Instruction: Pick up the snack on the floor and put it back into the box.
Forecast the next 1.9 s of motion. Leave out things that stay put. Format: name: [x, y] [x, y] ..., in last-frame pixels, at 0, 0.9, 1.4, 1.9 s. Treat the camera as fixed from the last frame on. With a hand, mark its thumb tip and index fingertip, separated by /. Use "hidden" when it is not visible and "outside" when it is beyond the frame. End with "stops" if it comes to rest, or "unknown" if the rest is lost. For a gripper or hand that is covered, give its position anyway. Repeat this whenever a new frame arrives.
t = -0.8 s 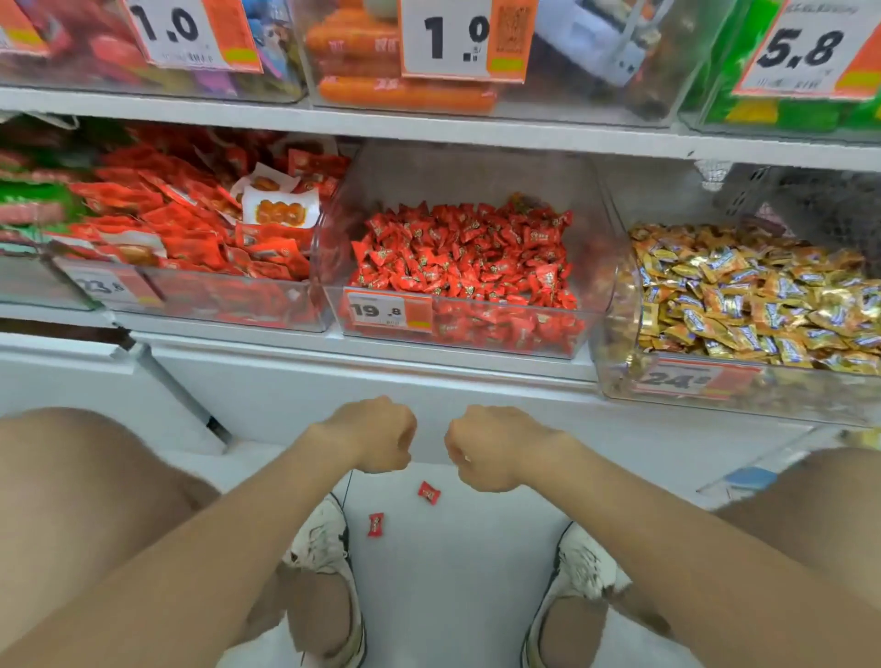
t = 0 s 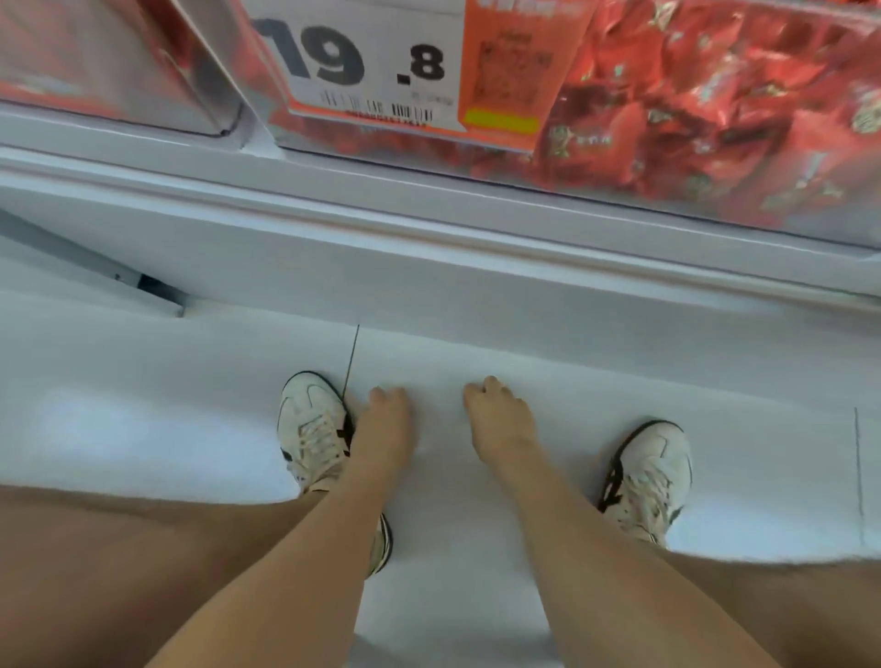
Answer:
right hand: [490, 425]/[475, 396] [850, 253]/[870, 214] unknown

